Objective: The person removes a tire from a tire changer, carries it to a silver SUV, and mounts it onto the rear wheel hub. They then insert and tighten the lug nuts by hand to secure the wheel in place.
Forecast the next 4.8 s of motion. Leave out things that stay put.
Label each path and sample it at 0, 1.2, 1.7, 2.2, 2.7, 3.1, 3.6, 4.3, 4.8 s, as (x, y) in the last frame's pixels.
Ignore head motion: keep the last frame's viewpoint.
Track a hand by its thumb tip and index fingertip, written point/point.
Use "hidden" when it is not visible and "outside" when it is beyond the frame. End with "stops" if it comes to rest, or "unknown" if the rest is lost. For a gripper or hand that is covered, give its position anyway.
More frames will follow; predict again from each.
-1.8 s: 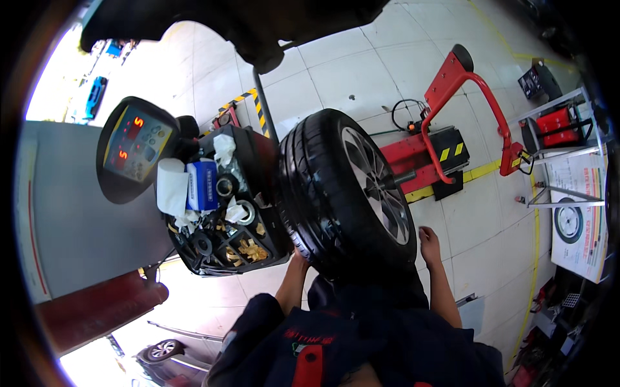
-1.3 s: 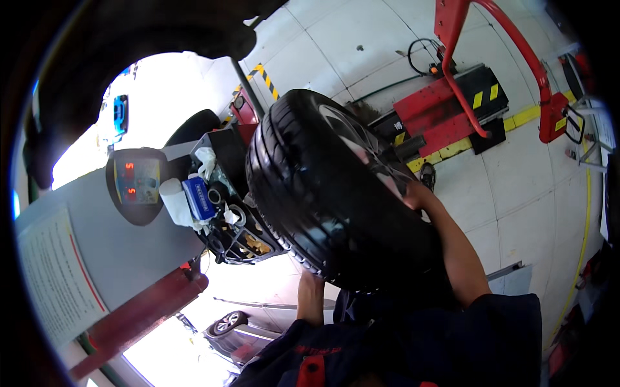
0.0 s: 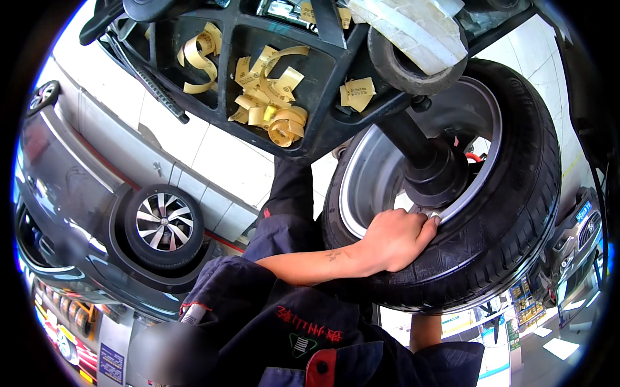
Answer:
black tire on alloy wheel: (444, 184) (468, 202) (479, 267) (456, 287) (427, 280) (429, 267) (429, 252) (438, 233) (443, 209)
metal centering cone: hidden (439, 183) (466, 247) (317, 336) (165, 167) (192, 60) (196, 61) (202, 62) (202, 62)
left hand: (432, 221)/(417, 234) (378, 241)/(369, 202) (393, 277)/(402, 267) (326, 281)/(351, 280) (153, 140)/(182, 143) (237, 71)/(234, 21) (223, 56)/(223, 35) outside unknown
right hand: (439, 265)/(430, 264) (441, 177)/(438, 174) (475, 245)/(470, 235) (303, 338)/(337, 328) (317, 311)/(350, 298) (338, 309)/(375, 297) (356, 305)/(387, 291) (410, 293)/(430, 282) (419, 279)/(438, 269)

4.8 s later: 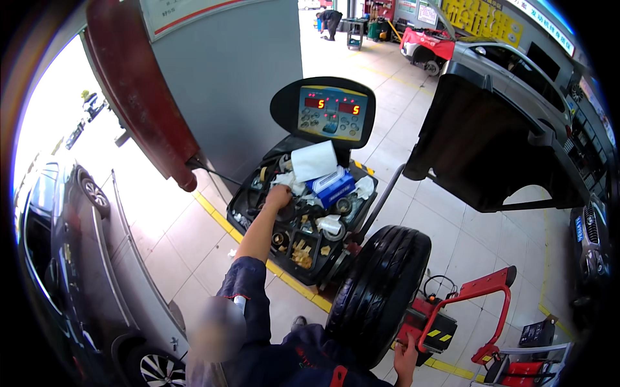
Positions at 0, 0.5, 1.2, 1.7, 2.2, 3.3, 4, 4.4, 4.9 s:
black tire on alloy wheel: (380, 292) (380, 294) (380, 292) (378, 294) (377, 295) (378, 295) (378, 293) (370, 293) (362, 291)
BMW wheel center cap: hidden hidden hidden hidden (276, 205) (295, 200) (302, 293) hidden hidden
left hand: (290, 194)/(289, 192) (294, 197)/(291, 190) (298, 188)/(294, 181) (288, 187)/(282, 174) (276, 188)/(278, 192) (284, 192)/(294, 187) (306, 288)/(311, 289) unknown
right hand: (398, 345)/(408, 334) (395, 346)/(403, 337) (391, 343)/(396, 338) (392, 345)/(396, 340) (392, 345)/(396, 338) (389, 344)/(393, 339) (383, 328)/(382, 331) (373, 325)/(384, 327) (389, 318)/(376, 325)

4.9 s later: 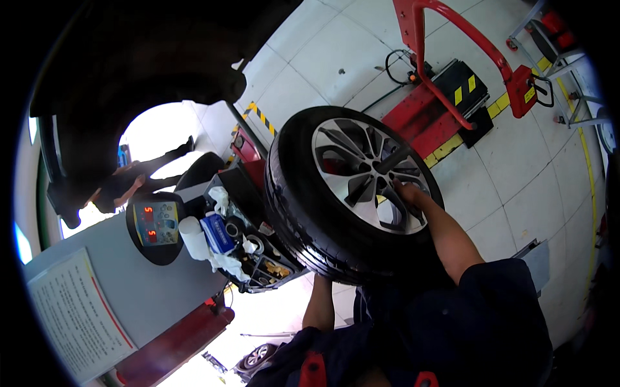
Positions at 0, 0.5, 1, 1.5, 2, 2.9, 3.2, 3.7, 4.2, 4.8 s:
black tire on alloy wheel: (353, 193) (353, 191) (374, 155) (402, 141) (431, 170) (447, 243) (419, 261) (379, 295) (364, 288) (387, 276)
BMW wheel center cap: hidden hidden hidden hidden hidden hidden (390, 325) (333, 335) (315, 310) (337, 297)
right hand: (394, 181)/(401, 191) (396, 171)/(398, 173) (425, 156)/(420, 164) (454, 165)/(448, 173) (478, 170)/(468, 177) (488, 222)/(480, 227) (456, 241)/(456, 234) (387, 288)/(387, 277) (403, 267)/(397, 261) (394, 262)/(394, 252)

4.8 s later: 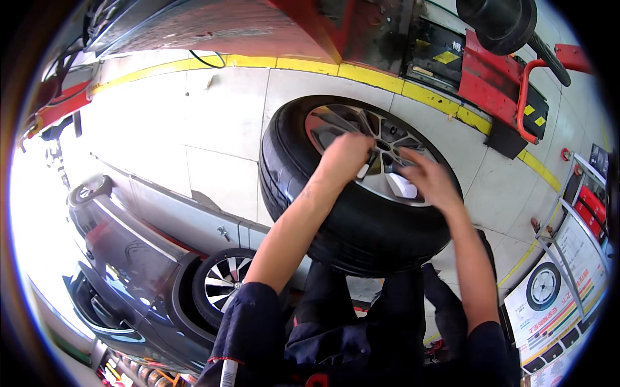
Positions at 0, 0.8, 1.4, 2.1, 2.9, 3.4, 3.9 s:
black tire on alloy wheel: (360, 184) (346, 198) (350, 203) (347, 205) (359, 205) (356, 202) (350, 212)
BMW wheel center cap: (308, 143) (366, 159) (365, 164) (367, 162) (369, 161) (374, 164) (388, 129)
left hand: (364, 153)/(371, 146) (333, 173)/(332, 148) (349, 184)/(360, 170) (329, 170)/(332, 163) (327, 150)/(330, 150) (331, 147)/(332, 145) (323, 248)/(319, 223)
right hand: (406, 172)/(405, 157) (367, 169)/(368, 150) (370, 172)/(364, 159) (340, 148)/(347, 160) (372, 158)/(366, 156) (370, 153)/(367, 155) (478, 252)/(472, 253)

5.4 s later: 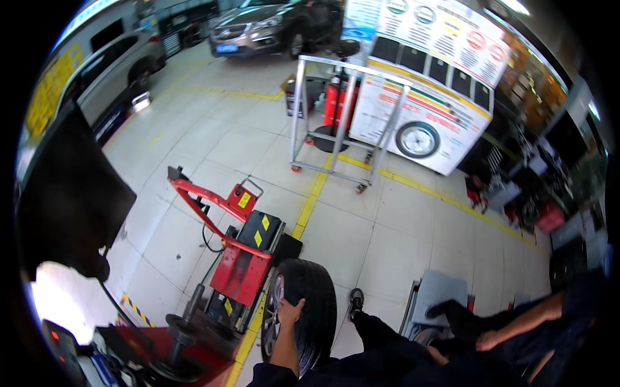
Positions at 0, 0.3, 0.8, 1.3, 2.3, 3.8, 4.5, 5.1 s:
black tire on alloy wheel: (298, 317) (309, 301) (335, 254) (338, 209) (295, 164) (177, 108) (156, 96) (147, 93)
left hand: (302, 301)/(281, 302) (285, 311)/(285, 311) (312, 249)/(310, 257) (328, 234)/(326, 240) (316, 188)/(312, 208) (167, 110)/(168, 116) (116, 135)/(117, 139) (112, 116)/(113, 119)
right hand: (416, 350)/(417, 352) (427, 299)/(427, 301) (423, 197)/(420, 200) (424, 191)/(425, 195) (295, 146)/(300, 144) (181, 104)/(182, 102) (157, 95)/(163, 91) (148, 93)/(154, 89)

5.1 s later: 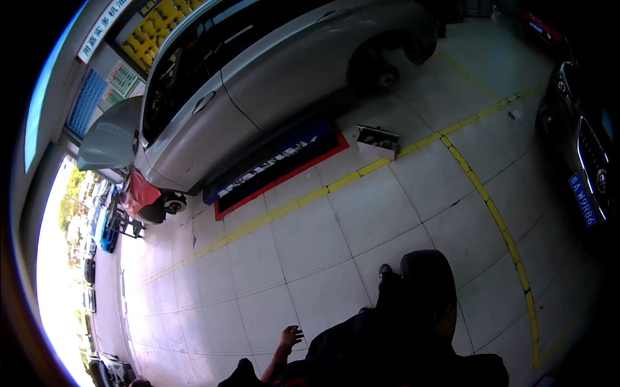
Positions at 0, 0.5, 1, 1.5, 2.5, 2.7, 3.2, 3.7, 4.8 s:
black tire on alloy wheel: (428, 288) (432, 192) (436, 157) (433, 109) (411, 86) stops
left hand: (296, 328)/(298, 328) (315, 201)/(315, 205) (328, 133)/(329, 137) (349, 106)/(349, 112) (391, 117)/(391, 121) (398, 112)/(398, 116) (400, 93)/(399, 97) (391, 101)/(391, 104) (409, 83)/(406, 88)
right hand: (433, 311)/(452, 304) (442, 203)/(455, 199) (456, 164)/(467, 172) (446, 96)/(452, 104) (420, 78)/(427, 80) (415, 77)/(421, 79) (411, 82)/(416, 80) (416, 78)/(422, 82) (414, 80)/(416, 86)

